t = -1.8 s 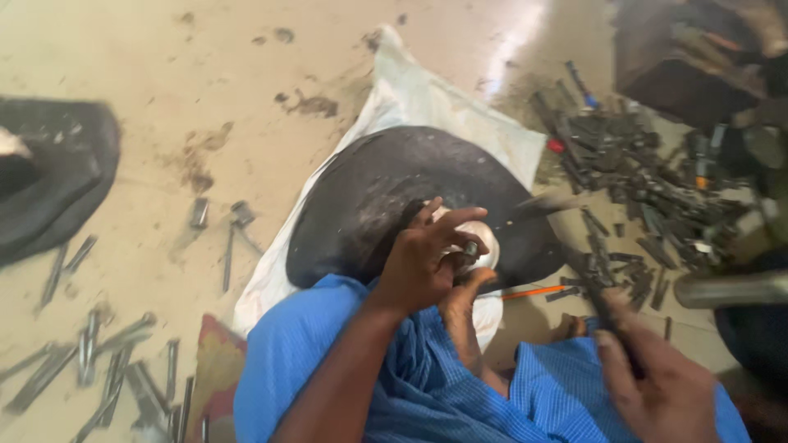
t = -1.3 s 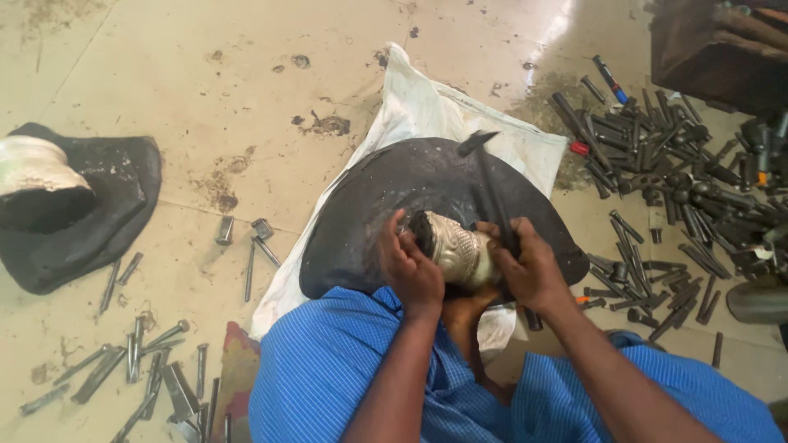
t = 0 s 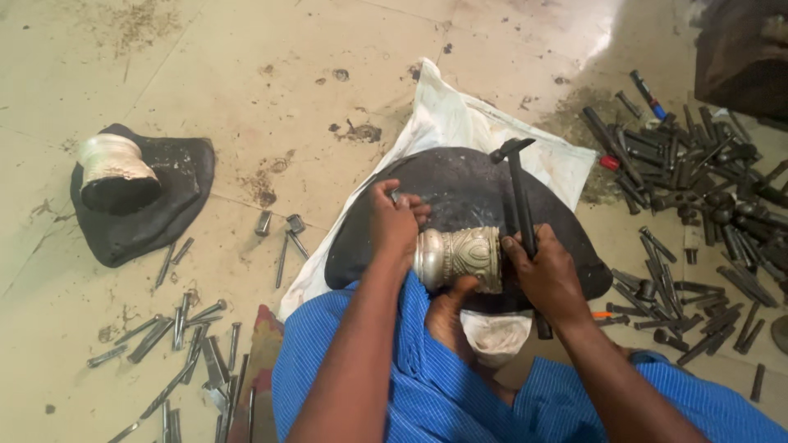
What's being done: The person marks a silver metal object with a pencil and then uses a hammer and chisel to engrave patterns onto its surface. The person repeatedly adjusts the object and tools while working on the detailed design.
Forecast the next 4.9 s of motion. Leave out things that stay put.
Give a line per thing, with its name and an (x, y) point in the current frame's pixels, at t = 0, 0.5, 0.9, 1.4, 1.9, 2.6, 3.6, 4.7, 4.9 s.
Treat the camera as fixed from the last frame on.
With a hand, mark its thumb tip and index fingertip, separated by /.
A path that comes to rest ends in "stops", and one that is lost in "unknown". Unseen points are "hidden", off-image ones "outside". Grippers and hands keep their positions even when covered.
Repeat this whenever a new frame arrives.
black-handled hammer: (524, 225) (532, 240) (550, 257) (566, 253) (575, 247) (560, 266) (537, 286) (562, 311) (551, 305)
small steel chisel: (395, 197) (456, 198) (467, 215) (468, 216) (463, 219) (459, 223) (456, 231) (458, 245) (459, 247)
left hand: (408, 197)/(404, 181) (456, 211)/(454, 199) (467, 222)/(466, 218) (464, 226)/(463, 216) (457, 226)/(459, 214) (455, 234)/(459, 218) (450, 239)/(456, 226) (454, 251)/(464, 238) (455, 257)/(463, 243)
right hand: (508, 240)/(523, 245) (510, 255)/(521, 260) (547, 268)/(547, 249) (564, 268)/(568, 241) (562, 272)/(566, 235) (552, 298)/(558, 252) (544, 315)/(552, 271) (551, 338)/(561, 300) (549, 343)/(557, 307)

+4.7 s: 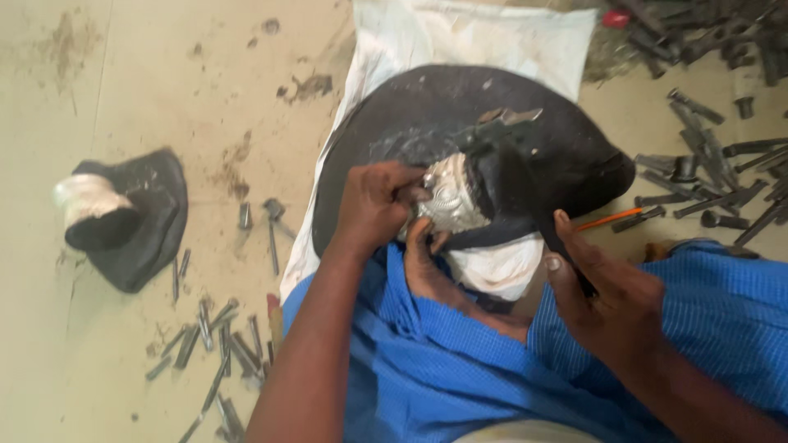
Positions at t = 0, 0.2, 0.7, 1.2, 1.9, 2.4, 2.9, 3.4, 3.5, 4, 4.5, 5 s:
engraved silver ornament: (446, 197) (446, 197) (446, 197) (446, 197) (430, 173) (432, 181) (450, 187) stops
black-handled hammer: (549, 228) (538, 223) (537, 227) (569, 166) (491, 120) (499, 124) (533, 168) (516, 203) (530, 195) (511, 213) (511, 222) (519, 228)
small steel chisel: (422, 182) (424, 184) (431, 192) (334, 186) (356, 183) (356, 187) (417, 136) (430, 153) (432, 155) (432, 166) (436, 174) (444, 178)
left hand: (420, 190)/(427, 172) (422, 196)/(427, 178) (426, 200)/(428, 185) (345, 183)/(348, 182) (362, 181)/(362, 182) (363, 187)/(363, 185) (418, 149)/(413, 130) (428, 163)/(431, 147) (428, 166)/(433, 148) (430, 178)/(434, 159) (431, 188)/(437, 169) (429, 199)/(442, 171)
right hand: (543, 260)/(545, 216) (544, 266)/(543, 224) (546, 277)/(545, 237) (529, 206)/(536, 190) (468, 143)/(489, 133) (473, 149)/(494, 138) (519, 182)/(527, 156) (529, 238)/(534, 184) (535, 238)/(542, 186) (533, 248)/(540, 208) (531, 260)/(538, 223) (526, 273)/(534, 237)

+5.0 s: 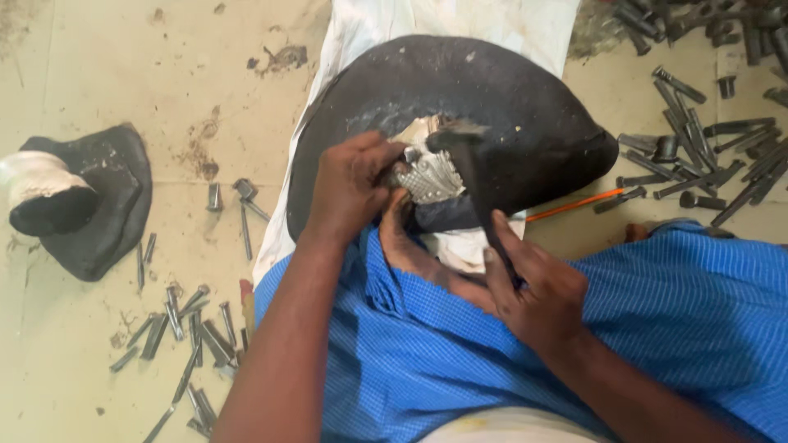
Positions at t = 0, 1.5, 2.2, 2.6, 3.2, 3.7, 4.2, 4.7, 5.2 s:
engraved silver ornament: (425, 169) (409, 165) (419, 167) stops
black-handled hammer: (483, 207) (486, 144) (507, 147) (537, 99) (526, 124) (504, 151) (487, 170) (483, 185) (484, 196)
small steel chisel: (408, 155) (310, 182) (397, 114) (393, 118) (395, 126) (398, 132) (400, 138) (401, 143) (397, 149)
left hand: (393, 177)/(405, 147) (320, 179)/(327, 176) (393, 130)/(393, 113) (388, 134)/(388, 114) (390, 141)/(390, 122) (389, 147)/(396, 128) (390, 147)/(398, 131) (391, 154)/(398, 137) (392, 163)/(400, 143)
right hand: (490, 253)/(497, 217) (461, 177)/(474, 148) (506, 149)/(505, 97) (516, 118)/(504, 87) (520, 156)/(516, 110) (504, 196)/(505, 134) (507, 209)/(509, 154) (505, 218)/(507, 168) (504, 231)/(503, 187)

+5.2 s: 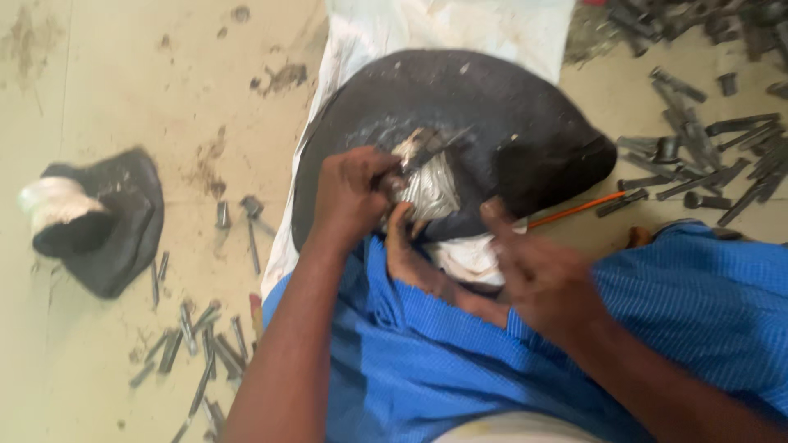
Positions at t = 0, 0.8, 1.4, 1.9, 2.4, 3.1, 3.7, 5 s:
engraved silver ornament: (422, 183) (422, 183) (405, 173) stops
black-handled hammer: (483, 212) (482, 220) (476, 160) (477, 130) (494, 129) (477, 153) (487, 156) (468, 163)
small steel chisel: (396, 167) (408, 178) (324, 152) (314, 141) (375, 118) (377, 124) (376, 131) (378, 145)
left hand: (392, 181)/(399, 161) (391, 190)/(393, 174) (332, 154)/(337, 154) (327, 143)/(316, 138) (377, 137)/(379, 128) (375, 143)/(373, 127) (369, 146)/(372, 130) (377, 159)/(374, 141)
right hand: (505, 246)/(501, 202) (502, 254)/(507, 214) (445, 171)/(467, 154) (451, 142)/(459, 134) (471, 129)/(475, 83) (472, 135)/(465, 104) (476, 156)/(466, 106) (479, 191)/(470, 135)

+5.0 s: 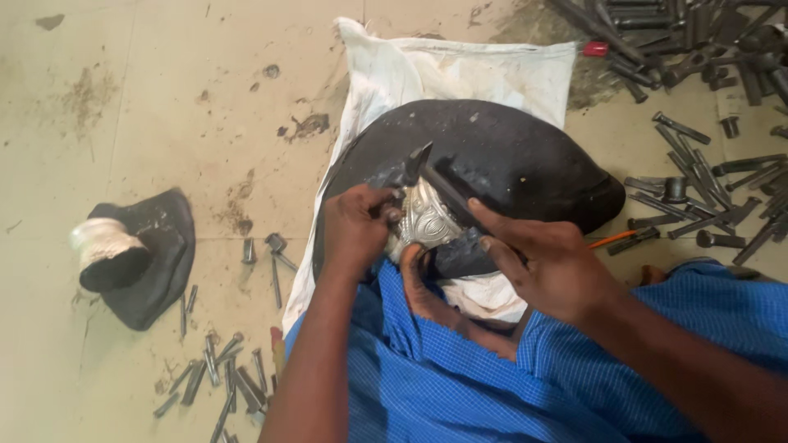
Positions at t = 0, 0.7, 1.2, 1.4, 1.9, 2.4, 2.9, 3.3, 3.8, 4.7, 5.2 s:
black-handled hammer: (480, 219) (487, 234) (495, 240) (507, 236) (511, 248) (500, 260) (508, 167) (475, 179) (511, 191) (481, 184) (507, 131)
small steel chisel: (396, 197) (400, 204) (407, 210) (409, 213) (417, 219) (425, 224) (341, 229) (349, 250) (334, 241) (397, 179) (399, 184)
left hand: (396, 209)/(393, 193) (399, 217)/(399, 199) (406, 223)/(404, 204) (405, 228)/(405, 209) (415, 241)/(410, 216) (420, 242)/(420, 223) (343, 229)/(353, 234) (356, 245)/(365, 245) (351, 240)/(352, 234) (403, 194)/(394, 182) (401, 200)/(393, 184)
right hand: (491, 244)/(482, 195) (503, 260)/(495, 215) (501, 275)/(497, 228) (504, 275)/(501, 230) (511, 288)/(509, 245) (507, 293)/(508, 255) (473, 167)/(475, 165) (446, 204)/(458, 189) (497, 209)/(496, 180) (478, 184)/(459, 146) (489, 172)/(469, 132)

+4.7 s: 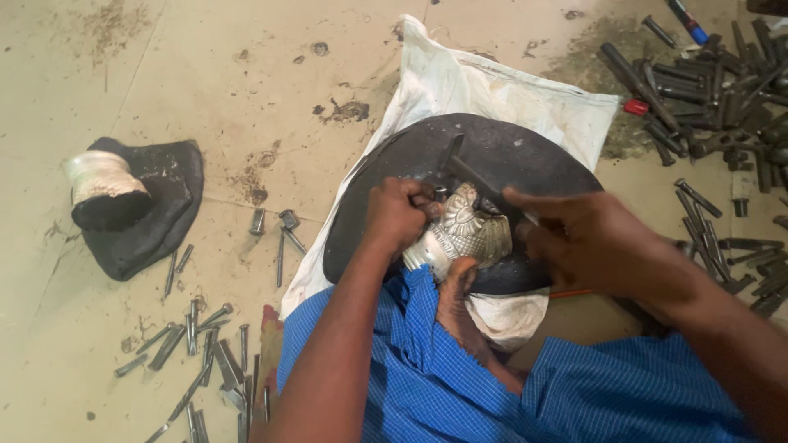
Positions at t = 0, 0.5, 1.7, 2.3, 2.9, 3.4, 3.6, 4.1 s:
black-handled hammer: (536, 219) (583, 177) (549, 270) (538, 285) (557, 292) (539, 300) (585, 307) (598, 314)
small steel chisel: (437, 193) (439, 199) (448, 219) (453, 230) (464, 239) (467, 243) stops
left hand: (440, 209)/(432, 195) (438, 215)/(432, 197) (448, 229)/(447, 214) (452, 243)/(450, 226) (460, 252)/(462, 233) (459, 255)/(466, 237) (464, 257)/(471, 239) (460, 254)/(471, 240)
right hand: (534, 219)/(520, 178) (555, 211)/(542, 168) (548, 296)/(545, 244) (560, 320)/(567, 275) (569, 330)/(579, 291) (557, 342)/(567, 304) (556, 348)/(564, 312) (572, 350)/(583, 321)

